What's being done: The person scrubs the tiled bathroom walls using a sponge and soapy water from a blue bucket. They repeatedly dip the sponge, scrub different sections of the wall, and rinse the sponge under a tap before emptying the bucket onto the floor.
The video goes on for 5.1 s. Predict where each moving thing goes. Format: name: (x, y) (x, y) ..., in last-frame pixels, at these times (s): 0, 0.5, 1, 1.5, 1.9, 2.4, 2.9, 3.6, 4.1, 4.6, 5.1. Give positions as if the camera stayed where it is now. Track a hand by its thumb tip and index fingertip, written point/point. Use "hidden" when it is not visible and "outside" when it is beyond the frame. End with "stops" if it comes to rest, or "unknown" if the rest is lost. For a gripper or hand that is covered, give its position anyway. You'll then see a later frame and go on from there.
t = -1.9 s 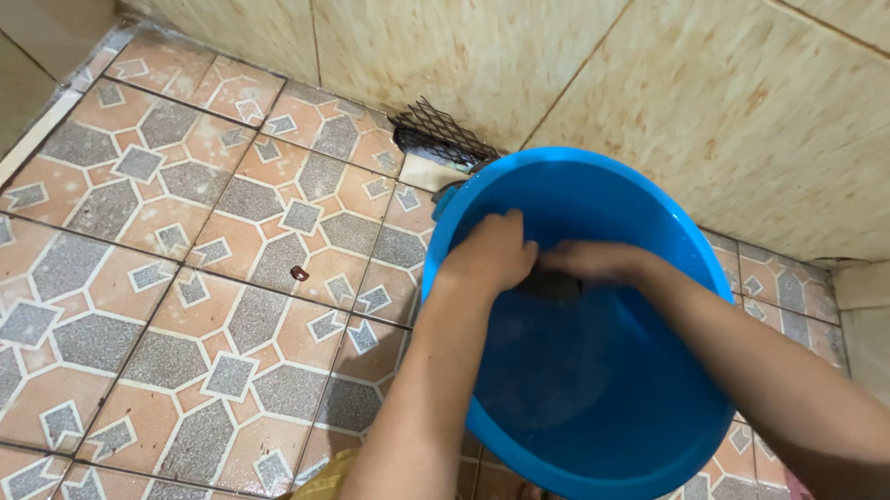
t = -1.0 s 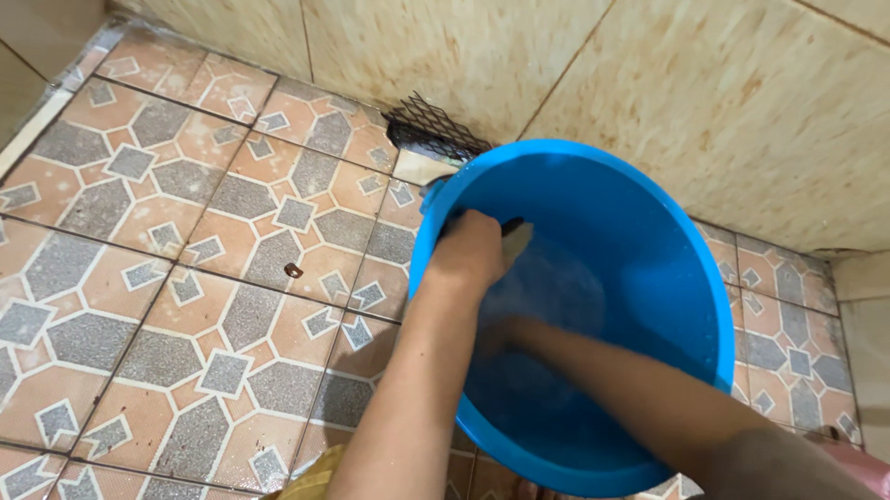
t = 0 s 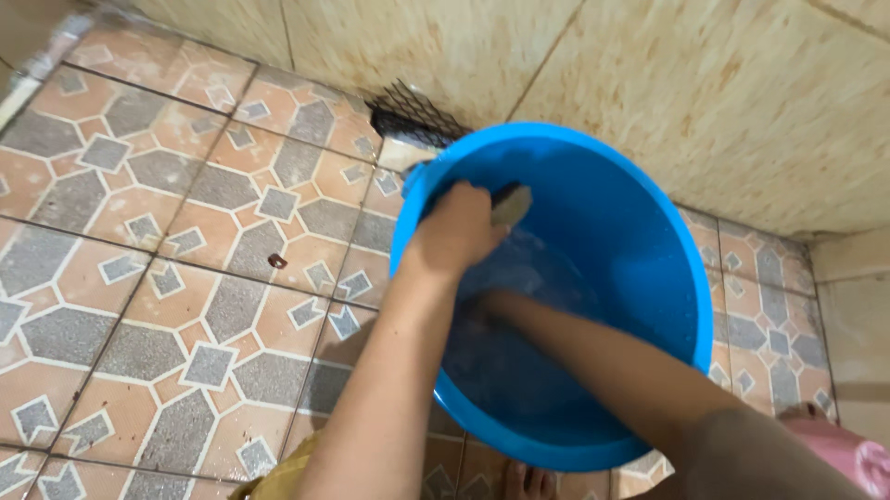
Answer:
black scrub brush: (508, 206) (499, 209) (499, 207) (497, 207) (496, 205) (486, 196) (485, 191) (486, 191) (486, 190) (485, 192) (483, 199)
left hand: (506, 232)/(483, 212) (493, 235)/(469, 218) (488, 235)/(465, 216) (500, 224)/(471, 215) (490, 233)/(470, 214) (486, 225)/(464, 210) (486, 215)/(458, 203) (487, 215)/(462, 198) (487, 216)/(465, 199) (487, 217)/(461, 198) (486, 221)/(459, 211)
right hand: (466, 332)/(459, 323) (457, 343)/(450, 334) (450, 337)/(441, 329) (456, 351)/(449, 343) (481, 328)/(475, 320) (473, 330)/(466, 322) unknown

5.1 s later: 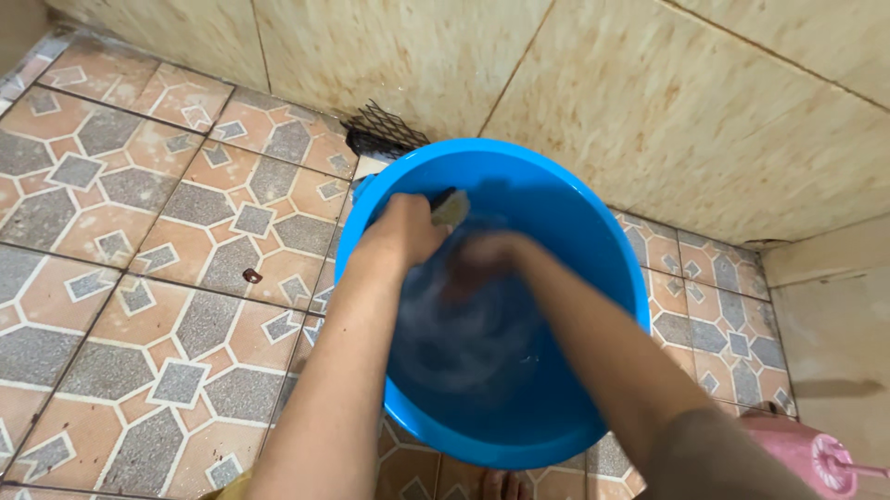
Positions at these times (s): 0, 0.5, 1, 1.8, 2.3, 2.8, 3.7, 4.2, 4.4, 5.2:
blue plastic bucket: (492, 301) (492, 301) (502, 310) (254, 144) (281, 95) outside outside hidden hidden hidden
black scrub brush: (448, 210) (449, 287) (452, 322) (360, 210) (193, 136) outside outside outside outside outside
left hand: (451, 230)/(426, 221) (455, 267)/(458, 238) (371, 214)/(376, 171) (111, 153)/(33, 120) (136, 134)/(37, 53) outside outside outside outside unknown

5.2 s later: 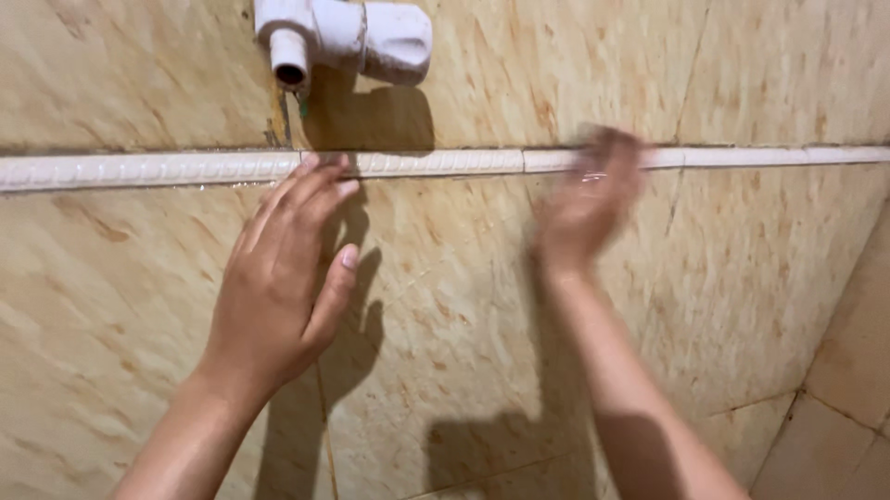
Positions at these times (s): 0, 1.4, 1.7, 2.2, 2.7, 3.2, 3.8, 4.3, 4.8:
black scrub brush: (595, 164) (579, 164) (285, 154) (498, 151) (438, 158) (328, 231) (445, 272) (585, 288) (596, 267)
left hand: (354, 246)/(349, 187) (134, 240)/(86, 182) (101, 215)/(46, 158) (74, 223)/(29, 175) (127, 263)/(83, 215) (220, 288)/(179, 238) (471, 286)/(445, 206) (526, 245)/(516, 182) (521, 248)/(520, 192)
right hand: (562, 157)/(591, 121) (546, 190)/(575, 141) (280, 171)/(292, 197) (450, 157)/(496, 131) (400, 175)/(439, 136) (347, 278)/(360, 247) (431, 280)/(437, 232) (577, 283)/(619, 241) (574, 278)/(602, 253)

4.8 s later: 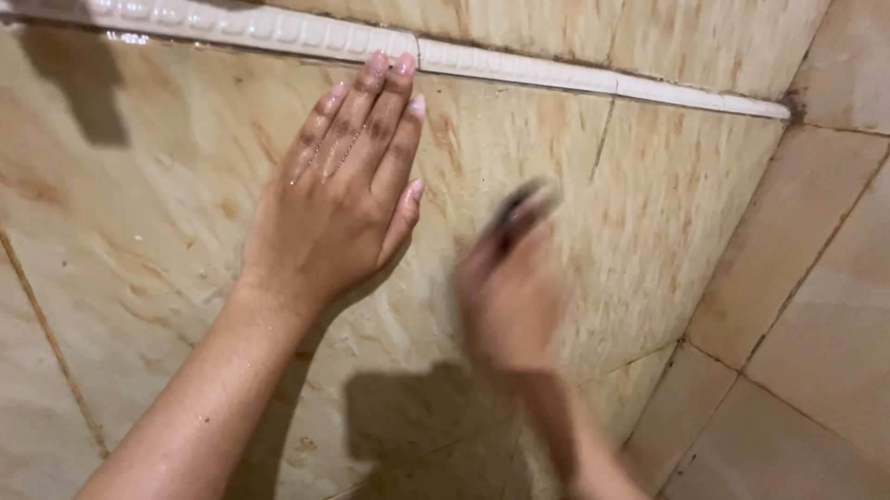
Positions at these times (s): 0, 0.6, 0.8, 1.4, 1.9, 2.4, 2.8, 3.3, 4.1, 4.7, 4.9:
black scrub brush: (516, 219) (484, 288) (433, 312) (435, 321) (386, 382) (432, 375) (634, 307) (654, 244) (433, 267) (358, 297) outside
left hand: (415, 184)/(413, 94) (411, 188)/(414, 104) (421, 203)/(434, 124) (433, 229)/(437, 181) (433, 216)/(433, 180) (422, 208)/(415, 172) (404, 211)/(403, 177) (426, 226)/(413, 188) (236, 300)/(218, 261) outside outside
right hand: (489, 233)/(523, 202) (496, 278)/(520, 244) (427, 337)/(431, 294) (426, 378)/(460, 357) (397, 384)/(418, 355) (435, 385)/(459, 357) (621, 291)/(672, 300) (636, 250)/(645, 255) (387, 314)/(442, 263) (320, 352)/(377, 298) outside

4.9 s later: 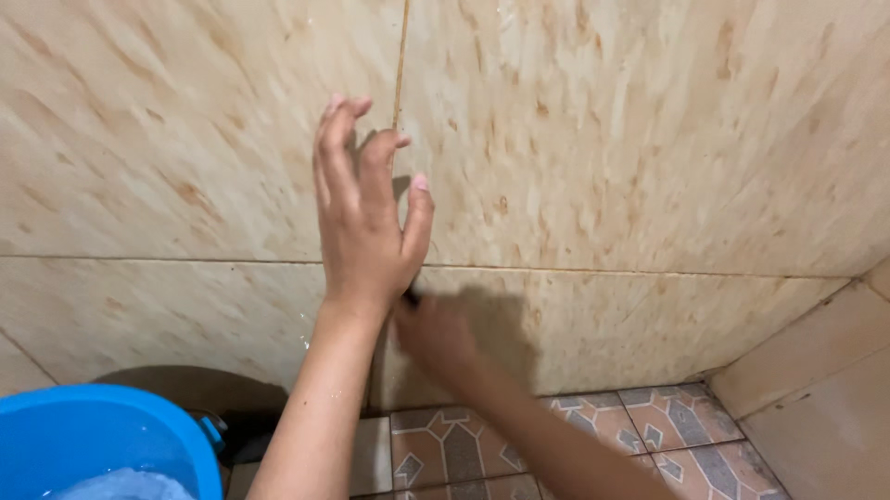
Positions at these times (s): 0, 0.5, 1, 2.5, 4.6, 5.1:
black scrub brush: (412, 297) (453, 289) (524, 280) (471, 371) outside outside
left hand: (407, 172)/(391, 137) (443, 202)/(432, 178) (423, 231)/(417, 210) (375, 268)/(379, 244) outside outside
right hand: (408, 319)/(406, 281) (451, 309)/(464, 289) (499, 294)/(534, 279) (465, 380)/(468, 359) outside outside

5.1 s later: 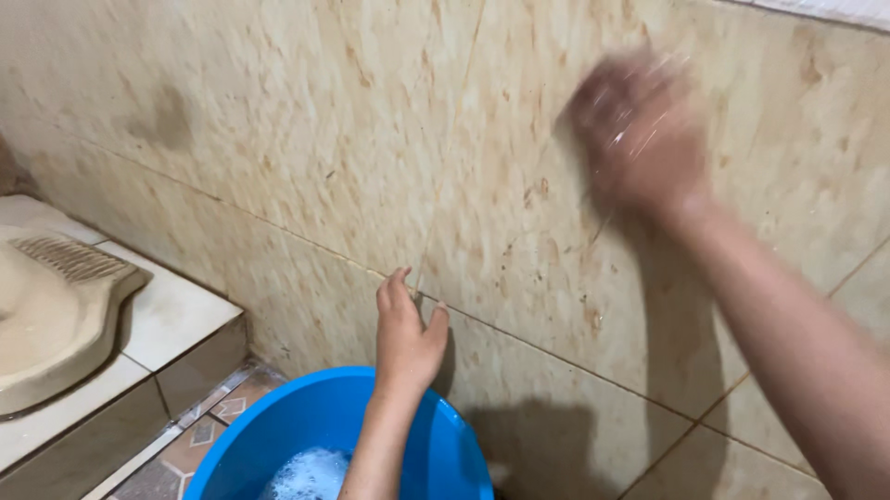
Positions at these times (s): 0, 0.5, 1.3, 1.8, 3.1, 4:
black scrub brush: (601, 106) (516, 288) (767, 157) (506, 247) (429, 293) (653, 331)
left hand: (439, 306)/(404, 268) (479, 308)/(448, 261) (525, 298)/(494, 230) (498, 266)/(461, 199) (423, 281)/(391, 223) (526, 326)/(509, 270)
right hand: (610, 131)/(605, 85) (526, 317)/(507, 300) (752, 184)/(781, 137) (511, 264)/(485, 241) (429, 298)/(415, 269) (653, 350)/(650, 332)

